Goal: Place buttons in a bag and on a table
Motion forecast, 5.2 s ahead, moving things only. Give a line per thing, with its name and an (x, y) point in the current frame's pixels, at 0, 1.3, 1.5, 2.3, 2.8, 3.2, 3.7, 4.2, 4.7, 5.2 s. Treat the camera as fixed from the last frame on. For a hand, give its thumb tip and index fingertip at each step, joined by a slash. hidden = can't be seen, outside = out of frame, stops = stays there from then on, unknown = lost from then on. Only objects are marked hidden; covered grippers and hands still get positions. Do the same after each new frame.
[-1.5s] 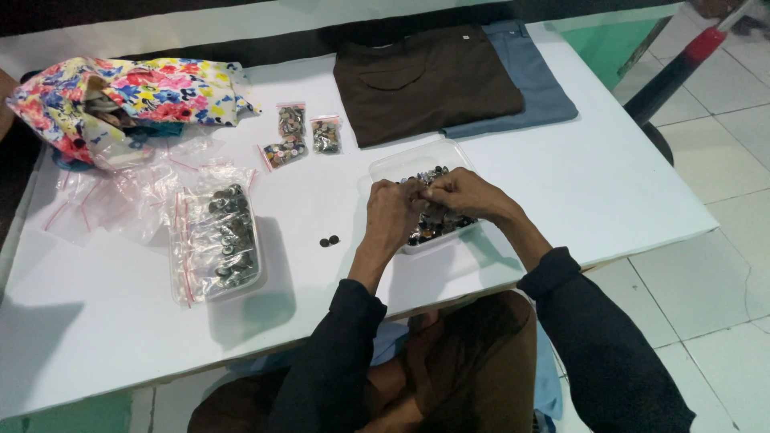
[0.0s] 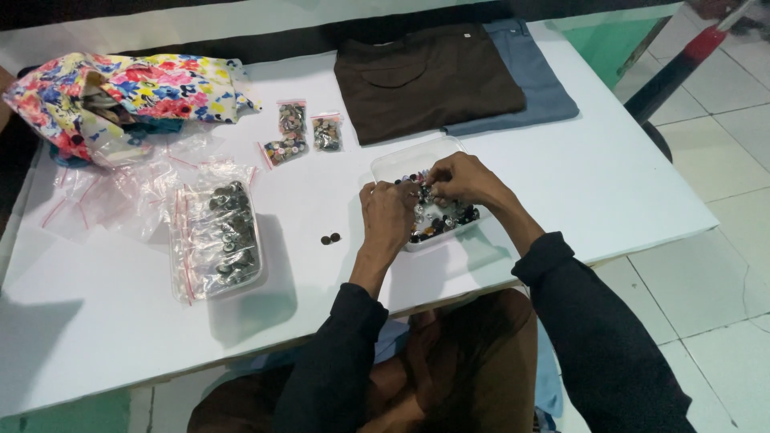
left hand: (411, 196)/(417, 192) (421, 188)/(424, 181) (421, 189)/(425, 180) (328, 258)/(324, 256) (321, 248)/(323, 243) (323, 249)/(319, 239) (317, 249)/(312, 233) (322, 249)/(313, 235) stops
right hand: (431, 195)/(425, 189) (425, 187)/(421, 182) (428, 187)/(424, 182) (344, 252)/(341, 246) (340, 245)/(340, 240) (340, 245)/(341, 236) stops

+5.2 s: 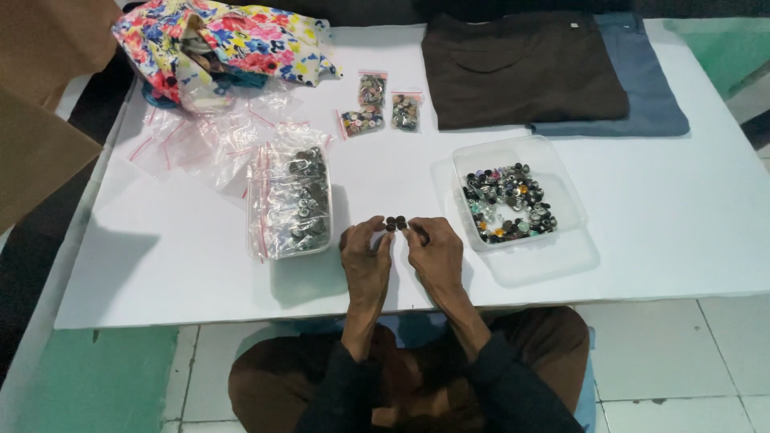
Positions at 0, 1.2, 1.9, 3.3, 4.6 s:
left hand: (390, 234)/(382, 217) (479, 203)/(489, 189) (486, 201)/(495, 196) (486, 204)/(499, 197) (485, 204)/(501, 176)
right hand: (407, 231)/(412, 223) (511, 198)/(500, 196) (509, 213)/(502, 205) (519, 200)/(518, 195) (530, 185)/(513, 180)

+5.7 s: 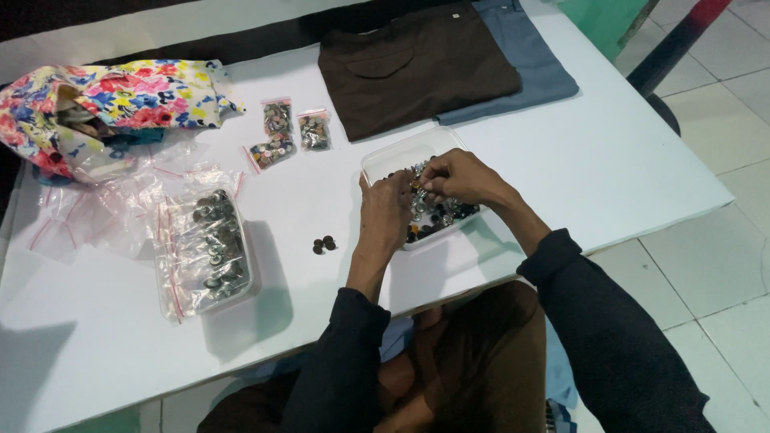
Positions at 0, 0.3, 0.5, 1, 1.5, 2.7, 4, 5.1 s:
left hand: (405, 203)/(412, 180) (407, 200)/(414, 187) (408, 199)/(416, 187) (398, 210)/(410, 174) (400, 213)/(408, 176) (420, 199)/(421, 180) (407, 196)/(414, 191) (370, 241)/(370, 238)
right hand: (426, 187)/(420, 187) (432, 181)/(423, 178) (453, 188)/(451, 180) (430, 177)/(420, 178) (435, 182)/(423, 183) (426, 180)/(423, 188) (430, 202)/(425, 201) (377, 228)/(369, 221)

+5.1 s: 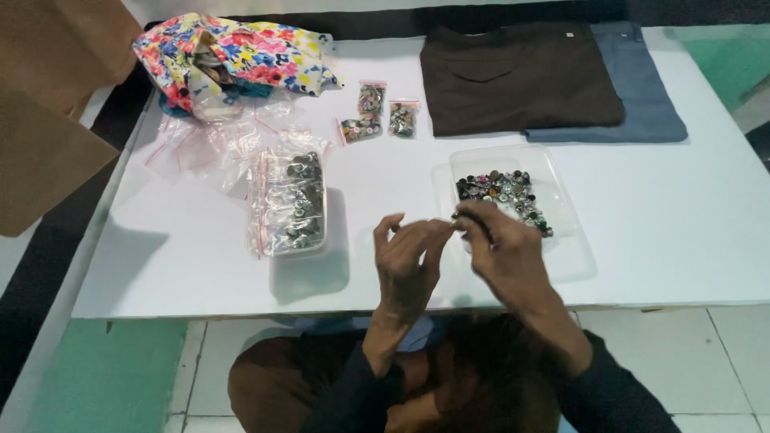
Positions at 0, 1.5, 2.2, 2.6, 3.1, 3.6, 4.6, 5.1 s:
dark round button: (456, 218) (397, 235) stops
left hand: (450, 230)/(452, 227) (388, 243)/(378, 230) (473, 220)/(489, 213) (480, 214)/(482, 219) (475, 209)/(481, 213) (478, 207)/(492, 194) (482, 201)/(489, 202) (489, 202)/(497, 201)
right hand: (461, 219)/(455, 210) (400, 240)/(407, 223) (506, 234)/(494, 223) (521, 199)/(513, 195) (500, 203)/(499, 193) (506, 200)/(502, 191) (508, 231)/(499, 225) (512, 225)/(501, 225)

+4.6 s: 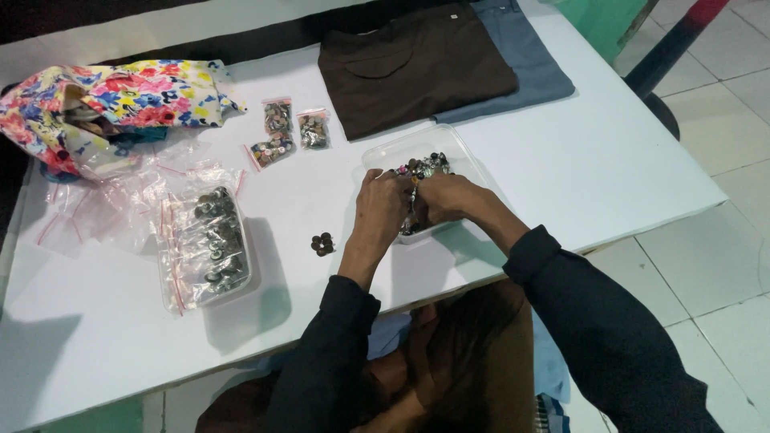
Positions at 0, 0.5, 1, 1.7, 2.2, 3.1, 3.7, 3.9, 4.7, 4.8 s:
left hand: (403, 193)/(410, 192) (408, 192)/(415, 189) (385, 189)/(382, 181) (317, 265)/(315, 259) (317, 265)/(311, 256) (406, 215)/(416, 209) (407, 200)/(408, 202) (404, 196)/(414, 185) (412, 180)/(417, 169) (399, 191)/(395, 178)
right hand: (434, 216)/(425, 211) (434, 210)/(425, 212) (393, 187)/(386, 176) (331, 256)/(327, 250) (335, 255)/(333, 243) (439, 204)/(433, 203) (445, 184)/(438, 181) (442, 181)/(435, 178) (417, 172)/(409, 166) (402, 180)/(394, 174)

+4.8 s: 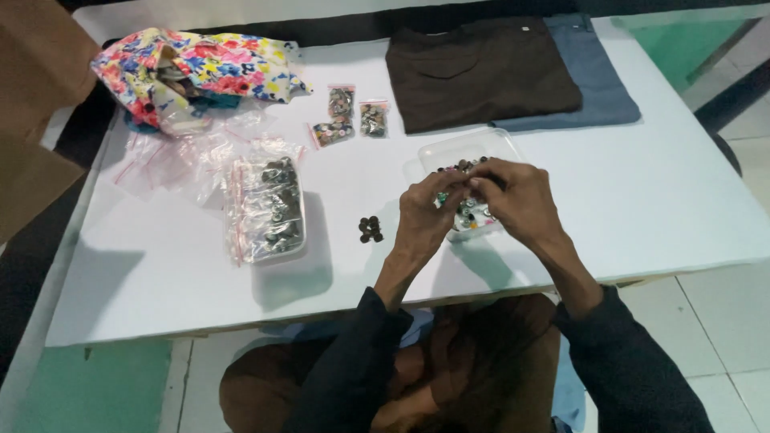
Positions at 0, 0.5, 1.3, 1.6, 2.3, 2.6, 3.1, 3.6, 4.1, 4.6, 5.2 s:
small clear zip bag: hidden hidden hidden hidden (216, 193) (216, 193) (216, 193) (216, 193) (204, 191) (192, 189) (187, 169)
left hand: (466, 191)/(466, 177) (370, 259)/(366, 250) (364, 251)/(358, 240) (361, 252)/(358, 239) (360, 251)/(358, 237) (360, 250)/(357, 237) (356, 252)/(351, 237) (215, 360)/(239, 314) (210, 216)/(206, 204) (186, 199)/(183, 199) (169, 201)/(166, 202)
right hand: (472, 181)/(464, 173) (378, 252)/(379, 247) (377, 250)/(385, 232) (374, 247)/(379, 230) (375, 249)/(380, 230) (375, 249)/(380, 229) (374, 245)/(387, 218) (325, 237)/(325, 220) (221, 210)/(212, 206) (195, 175)/(186, 170) (186, 152)/(182, 150)

